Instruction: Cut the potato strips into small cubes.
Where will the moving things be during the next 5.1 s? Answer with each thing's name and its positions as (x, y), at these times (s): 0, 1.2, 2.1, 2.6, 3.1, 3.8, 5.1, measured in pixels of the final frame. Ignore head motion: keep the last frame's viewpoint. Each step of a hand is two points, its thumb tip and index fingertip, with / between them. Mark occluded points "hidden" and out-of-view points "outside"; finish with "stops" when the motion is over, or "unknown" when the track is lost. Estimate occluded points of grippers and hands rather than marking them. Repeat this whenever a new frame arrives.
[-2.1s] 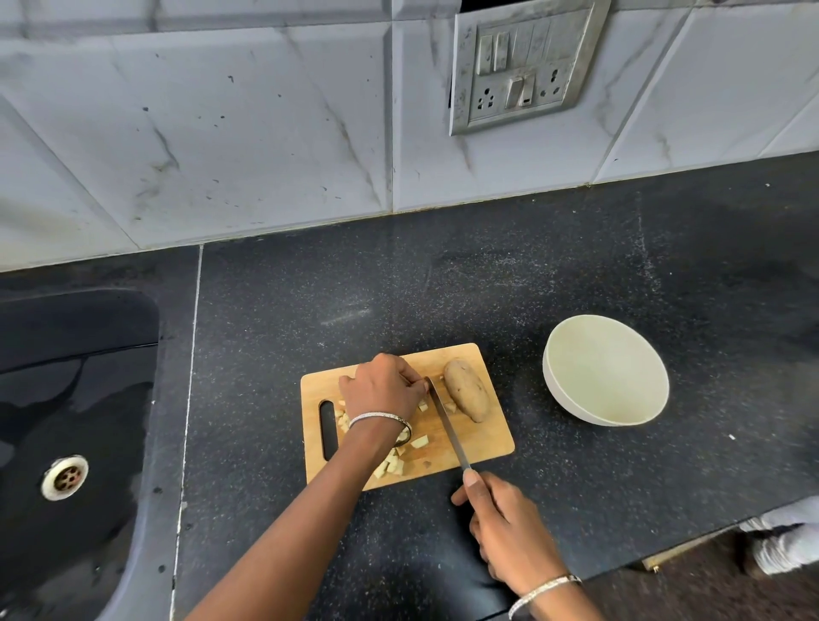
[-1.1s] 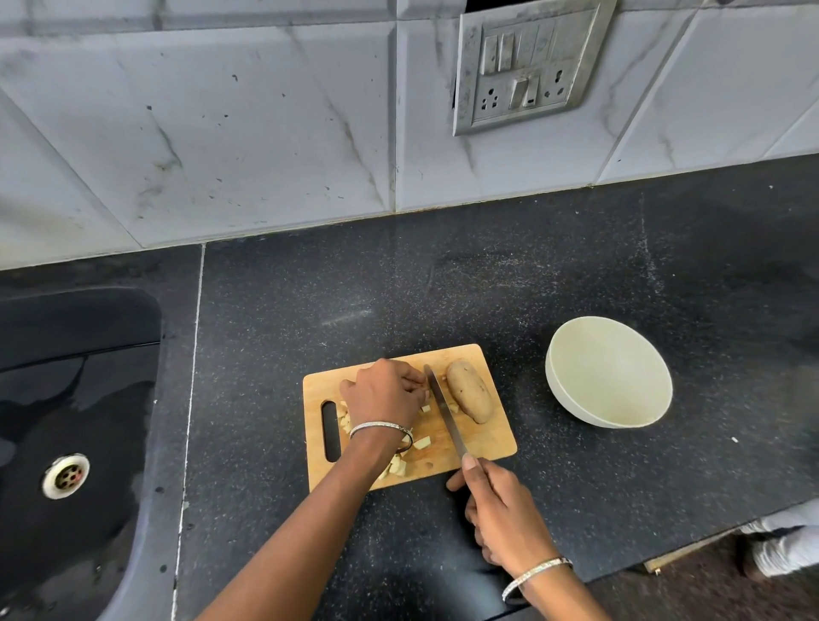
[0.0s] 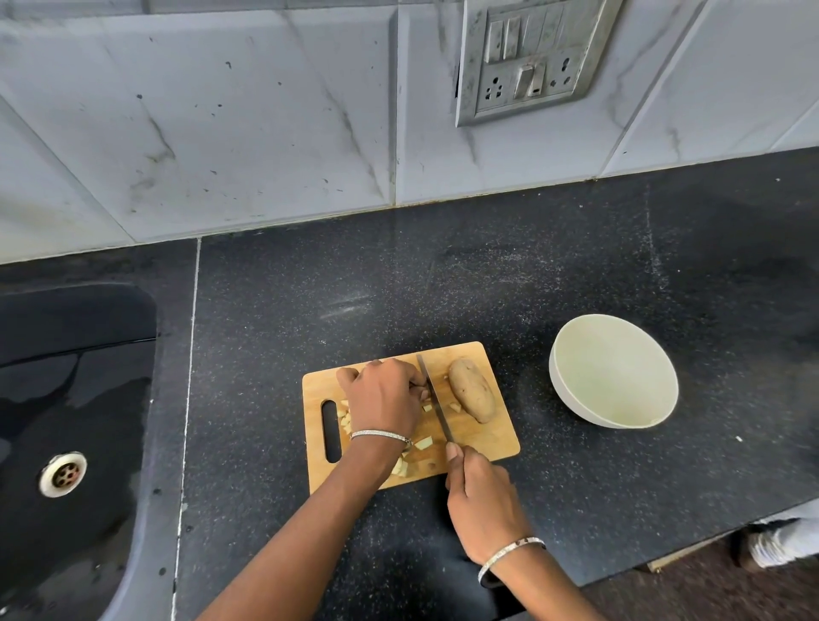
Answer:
kitchen knife: (440, 412) (444, 455) (456, 467) (479, 461) (479, 448) (467, 448) (466, 445)
pile of chopped potato pieces: (404, 448) (394, 454) (372, 452) (362, 429) (354, 435) (351, 430) (342, 450)
left hand: (411, 380)/(421, 381) (395, 367)/(399, 376) (397, 435)/(396, 428) (424, 448)/(420, 448) (431, 401)/(443, 398) (435, 401)/(435, 403) (420, 403)/(423, 406)
right hand: (451, 442)/(446, 476) (469, 487)/(472, 512) (480, 508)/(487, 534) (502, 512)/(492, 540) (506, 502)/(488, 524) (493, 491)/(494, 515) (496, 479)/(499, 534)

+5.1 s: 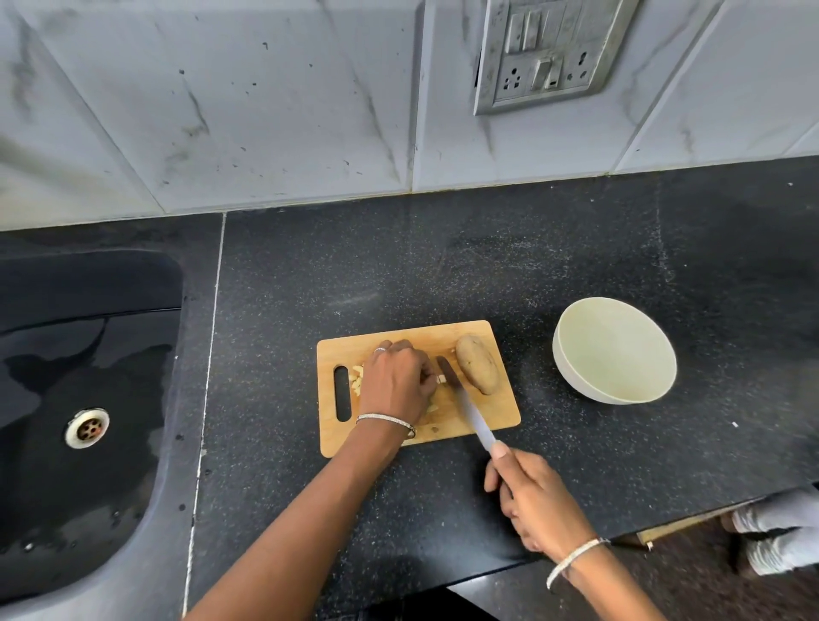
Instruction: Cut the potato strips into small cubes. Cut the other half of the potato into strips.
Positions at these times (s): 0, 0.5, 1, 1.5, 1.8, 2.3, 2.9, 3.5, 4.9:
kitchen knife: (470, 410) (460, 431) (434, 443) (437, 438) (504, 399) (540, 393) (484, 384) (467, 374) (466, 387)
unpeeled potato half: (477, 364) (477, 364) (477, 364) (477, 364) (477, 364) (478, 365) (442, 371) stops
pile of chopped potato pieces: (360, 380) (398, 401) (380, 390) (393, 393) (397, 365) stops
left hand: (428, 371)/(430, 375) (395, 399)/(394, 390) (401, 428)/(403, 416) (403, 394)/(407, 369) (421, 363)/(425, 341) (496, 387)/(472, 332) (464, 392)/(447, 337) (457, 392)/(451, 350) (450, 391)/(443, 350)
right hand: (496, 441)/(496, 491) (483, 468)/(482, 498) (448, 481)/(441, 509) (458, 477)/(448, 499) (524, 446)/(503, 476) (558, 439)/(533, 454) (496, 431)/(490, 382) (486, 427)/(479, 373) (480, 447)/(475, 388)

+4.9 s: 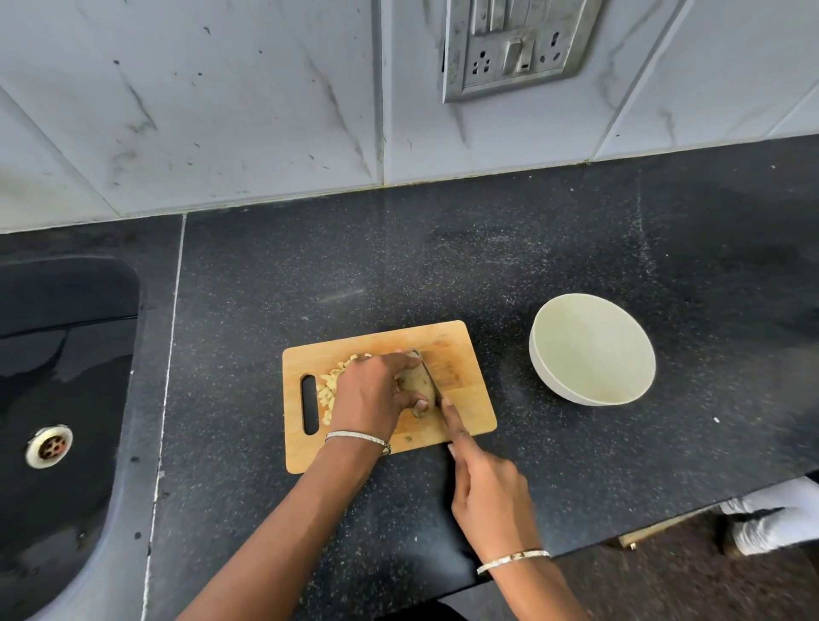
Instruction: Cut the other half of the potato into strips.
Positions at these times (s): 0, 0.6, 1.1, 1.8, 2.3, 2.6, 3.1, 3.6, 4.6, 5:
kitchen knife: (438, 394) (440, 401) (446, 412) (461, 444) (493, 437) (496, 436) (472, 421) (440, 391) (428, 377) (431, 387)
unpeeled potato half: (416, 383) (419, 386) (427, 388) (431, 396) (435, 399) (426, 389) (425, 383) (417, 386) stops
left hand: (423, 398)/(415, 355) (425, 397)/(428, 338) (425, 393)/(442, 372) (423, 393)/(440, 375) (467, 422)/(434, 340) (450, 402)/(427, 353) (448, 388)/(430, 357) (433, 401)/(413, 350) (423, 398)/(409, 346) (420, 396)/(405, 347)
right hand: (454, 457)/(446, 396) (459, 468)/(451, 407) (463, 481)/(455, 420) (490, 551)/(482, 469) (512, 507)/(508, 449) (512, 508)/(507, 453) (493, 484)/(483, 433) (463, 442)/(448, 396) (445, 442)/(437, 378) (447, 453)/(442, 389)

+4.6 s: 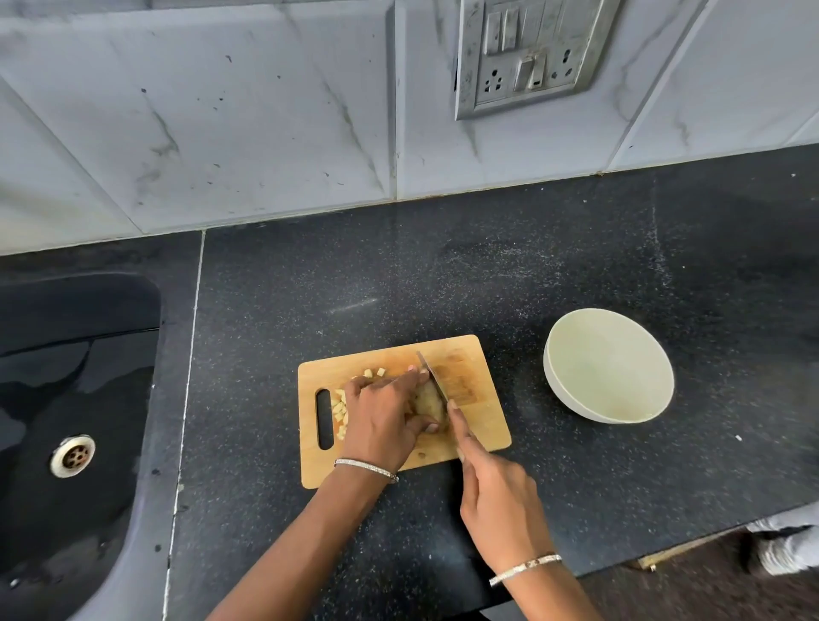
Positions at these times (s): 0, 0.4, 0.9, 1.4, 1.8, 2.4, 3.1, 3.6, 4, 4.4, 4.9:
kitchen knife: (442, 393) (445, 404) (447, 408) (451, 421) (450, 416) (486, 476) (439, 400) (422, 373) (425, 376) (435, 397) (429, 388)
left hand: (437, 414)/(423, 361) (434, 411)/(419, 362) (433, 409)/(422, 363) (433, 413)/(449, 359) (432, 412)/(445, 377) (438, 416)/(443, 378) (429, 420)/(416, 377) (418, 423)/(408, 381) (417, 424)/(409, 378) (421, 438)/(409, 385) (428, 409)/(415, 358)
right hand: (459, 459)/(450, 395) (461, 470)/(456, 406) (463, 482)/(451, 416) (470, 491)/(460, 427) (462, 475)/(451, 417) (513, 611)/(495, 508) (454, 465)/(451, 403) (442, 437)/(434, 378) (448, 441)/(438, 378) (452, 465)/(442, 398) (449, 451)/(436, 387)

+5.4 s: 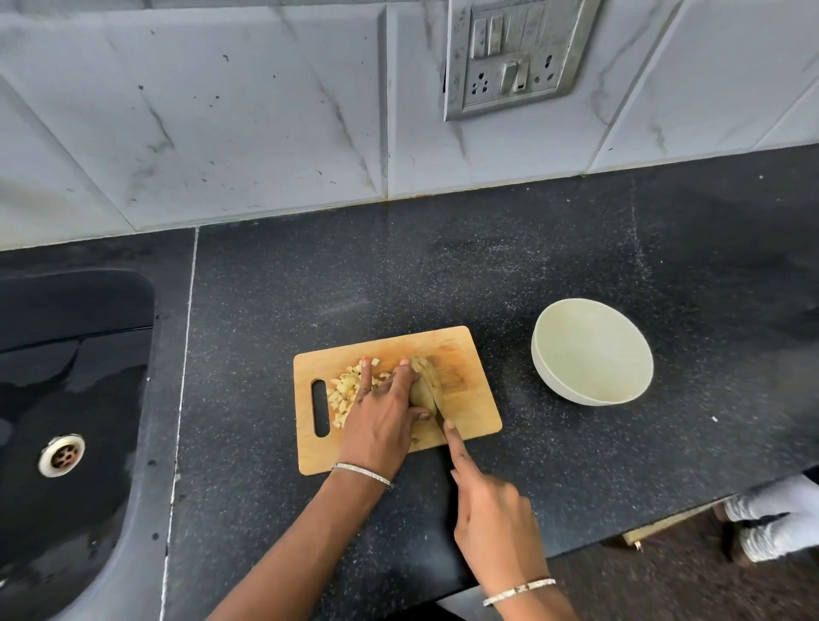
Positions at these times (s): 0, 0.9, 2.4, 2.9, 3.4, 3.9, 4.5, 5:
kitchen knife: (439, 412) (431, 397) (420, 381) (410, 367) (434, 413) (467, 436) (423, 399) (412, 384)
left hand: (425, 396)/(408, 352) (427, 412)/(412, 379) (419, 415)/(415, 385) (412, 407)/(413, 380) (418, 406)/(413, 379) (423, 404)/(407, 379) (417, 404)/(408, 386) (409, 396)/(409, 386)
right hand: (452, 485)/(449, 419) (449, 461)/(446, 404) (447, 476)/(431, 396) (437, 445)/(425, 375) (450, 498)/(438, 416) (487, 529)/(474, 454) (441, 476)/(436, 406) (440, 466)/(425, 393)

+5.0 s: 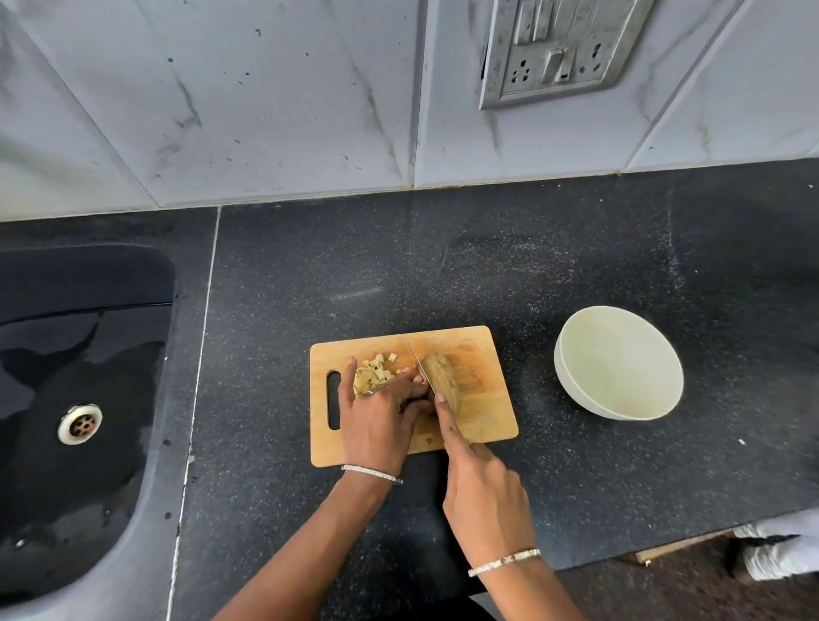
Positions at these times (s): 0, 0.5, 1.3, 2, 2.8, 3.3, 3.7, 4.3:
kitchen knife: (430, 384) (428, 382) (466, 436) (437, 407) (434, 406) (435, 403) (451, 436) (512, 442)
left hand: (425, 395)/(426, 385) (425, 395)/(426, 386) (434, 397)/(425, 390) (422, 401)/(427, 394) (419, 395)/(425, 394) (421, 391)/(420, 391) (417, 391)/(419, 388) (428, 388)/(440, 354)
right hand: (453, 469)/(444, 396) (453, 458)/(441, 388) (482, 541)/(481, 453) (461, 484)/(458, 419) (459, 495)/(452, 417) (455, 483)/(450, 409) (465, 531)/(469, 448) (520, 522)/(515, 457)

